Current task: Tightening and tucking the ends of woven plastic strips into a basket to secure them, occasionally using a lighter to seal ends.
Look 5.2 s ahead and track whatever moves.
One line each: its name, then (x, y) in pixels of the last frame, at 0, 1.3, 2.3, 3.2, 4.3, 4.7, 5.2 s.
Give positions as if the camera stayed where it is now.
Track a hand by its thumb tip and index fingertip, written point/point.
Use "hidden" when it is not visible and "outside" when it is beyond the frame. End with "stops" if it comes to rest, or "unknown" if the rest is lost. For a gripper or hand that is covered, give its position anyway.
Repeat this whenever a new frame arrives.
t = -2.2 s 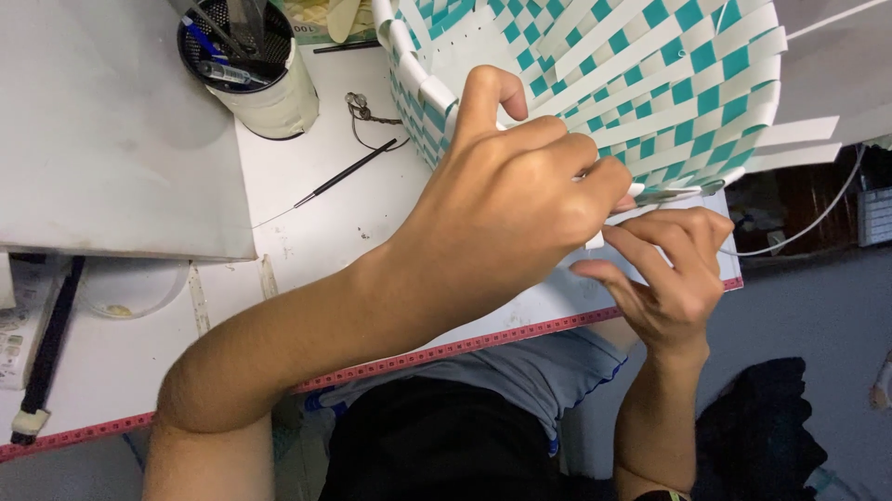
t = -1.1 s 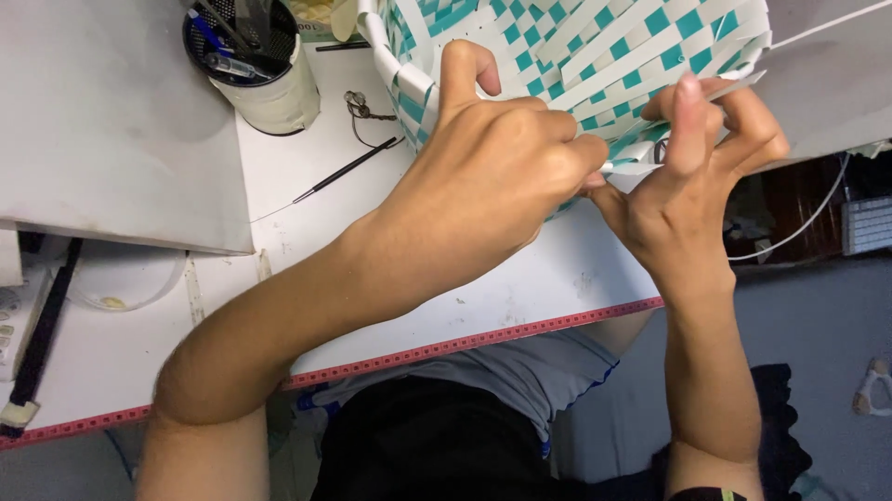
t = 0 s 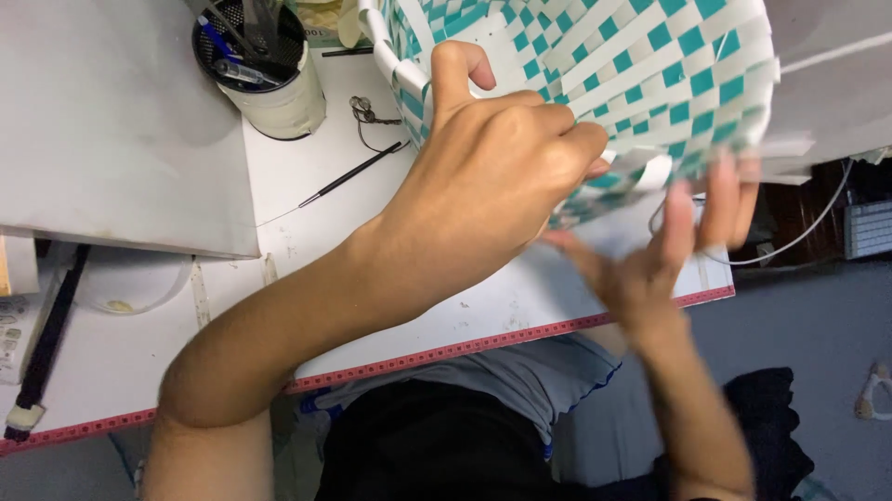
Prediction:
teal and white woven basket: (578, 84) (595, 102) (606, 100) (603, 100) (617, 114) stops
left hand: (574, 176)/(552, 175) (524, 185)/(543, 189) (581, 183)/(578, 231) (570, 171)/(581, 225) (612, 160)/(578, 212) (555, 161)/(570, 213) (605, 166)/(572, 221)
right hand: (551, 237)/(673, 187) (554, 242)/(567, 273) (610, 238)/(607, 238) (644, 242)/(640, 252) (614, 252)/(612, 264) (634, 267)/(636, 277) (626, 273)/(626, 273)

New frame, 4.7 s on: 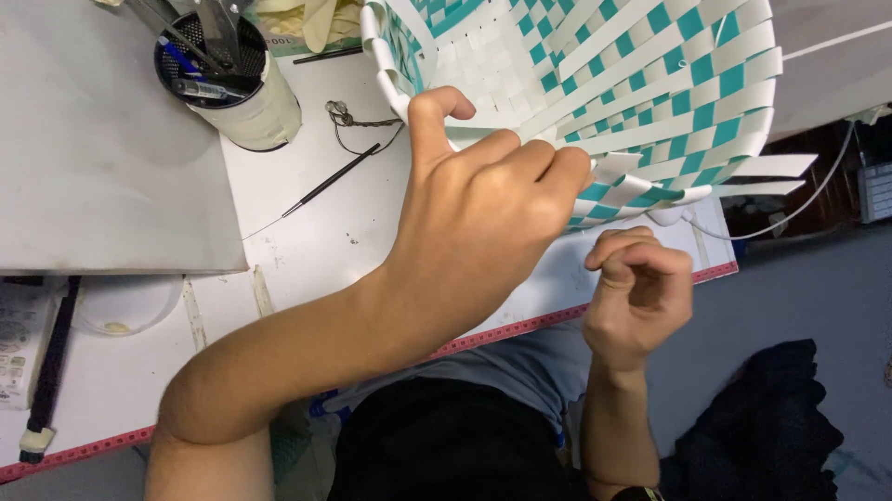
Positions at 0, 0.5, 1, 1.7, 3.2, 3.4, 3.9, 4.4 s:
teal and white woven basket: (571, 95) (576, 93) (577, 97) (582, 94) (579, 88) (584, 88) (595, 78) (555, 120)
left hand: (518, 153)/(537, 205) (568, 154)/(538, 213) (571, 161)/(545, 220) (576, 198)/(627, 187) (620, 181)/(596, 175) (562, 195)/(597, 191) (583, 121)/(611, 157) (819, 163)/(782, 161)
right hand: (616, 253)/(619, 264) (611, 260)/(612, 260) (580, 240)/(573, 265) (562, 249)/(576, 284) (552, 248)/(586, 276) (563, 248)/(588, 270) (551, 250)/(550, 256) (626, 298)/(658, 285)

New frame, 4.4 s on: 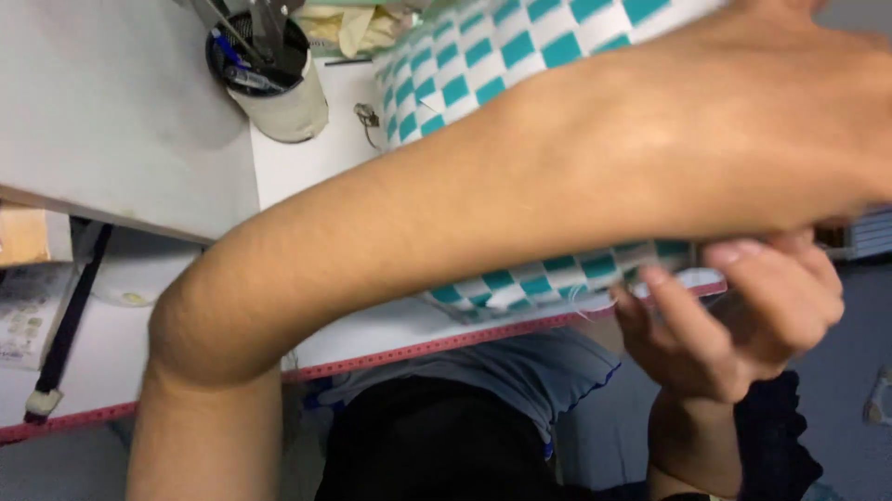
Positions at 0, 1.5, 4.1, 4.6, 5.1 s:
teal and white woven basket: (571, 125) (401, 155) (510, 133) stops
left hand: (801, 174)/(770, 170) (333, 309)/(327, 301) (458, 289)/(464, 293) (470, 292)/(474, 295) (472, 292)/(472, 301)
right hand: (627, 290)/(657, 278) (477, 321)/(482, 293) unknown

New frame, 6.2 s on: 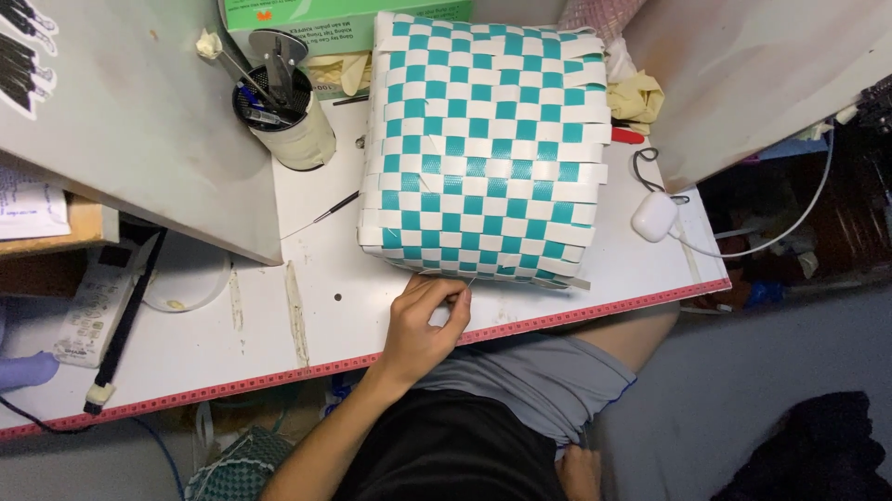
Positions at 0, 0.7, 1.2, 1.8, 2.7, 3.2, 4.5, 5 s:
small lighter: hidden hidden hidden hidden outside outside (500, 319) (493, 314)
right hand: (564, 456)/(563, 465) (576, 445)/(572, 456) (573, 447)/(580, 432) (576, 421)/(578, 419) outside outside (502, 305)/(491, 326) (502, 295)/(490, 325)

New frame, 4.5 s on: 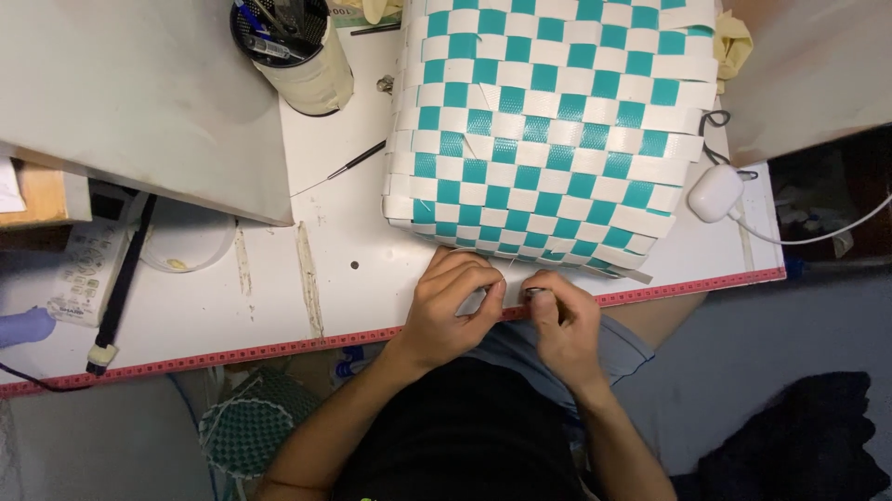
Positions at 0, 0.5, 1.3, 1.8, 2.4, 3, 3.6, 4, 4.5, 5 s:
teal and white woven basket: (546, 128) (546, 128) (546, 128) (546, 128) (546, 128) (563, 108) (579, 110) stops
small lighter: (534, 295) (526, 290) (515, 289) (705, 247) hidden hidden hidden hidden hidden hidden
left hand: (502, 277)/(506, 288) (502, 279)/(503, 294) (499, 282)/(496, 301) (353, 261)/(342, 275) (436, 231)/(427, 192) (490, 226)/(514, 212) (506, 217)/(527, 198) (514, 214)/(533, 198) (519, 213)/(537, 198) (518, 216)/(540, 201)
right hand: (539, 281)/(521, 301) (539, 270)/(521, 301) (548, 273)/(516, 296) (732, 257)/(711, 241) (487, 297)/(475, 286) (503, 231)/(495, 254) (499, 236)/(515, 235) (519, 236)/(523, 237) (524, 234)/(534, 240) (520, 237)/(526, 244)

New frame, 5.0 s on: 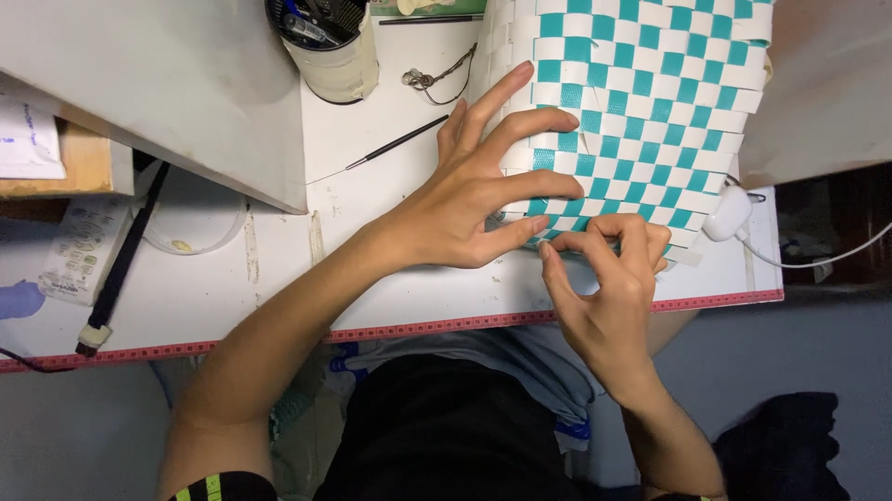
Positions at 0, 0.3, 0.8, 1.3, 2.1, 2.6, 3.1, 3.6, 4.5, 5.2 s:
teal and white woven basket: (624, 118) (622, 117) (629, 119) (632, 128) (641, 141) (642, 140) (654, 142) (653, 144) (655, 140) (650, 136)
left hand: (548, 219)/(573, 206) (546, 216)/(572, 206) (543, 213)/(567, 189) (559, 238)/(534, 161) (546, 235)/(523, 153) (548, 241)/(526, 157) (544, 227)/(522, 152) (543, 230)/(528, 159) (543, 225)/(524, 163) (544, 201)/(516, 138)
right hand: (545, 240)/(550, 248) (545, 233)/(549, 240) (668, 240)/(762, 239) (655, 259)/(662, 231) (643, 288)/(649, 276) (638, 298)/(658, 326) (628, 289)/(637, 280) (625, 304)/(636, 325) (622, 298)/(634, 339) (645, 279)/(641, 286)

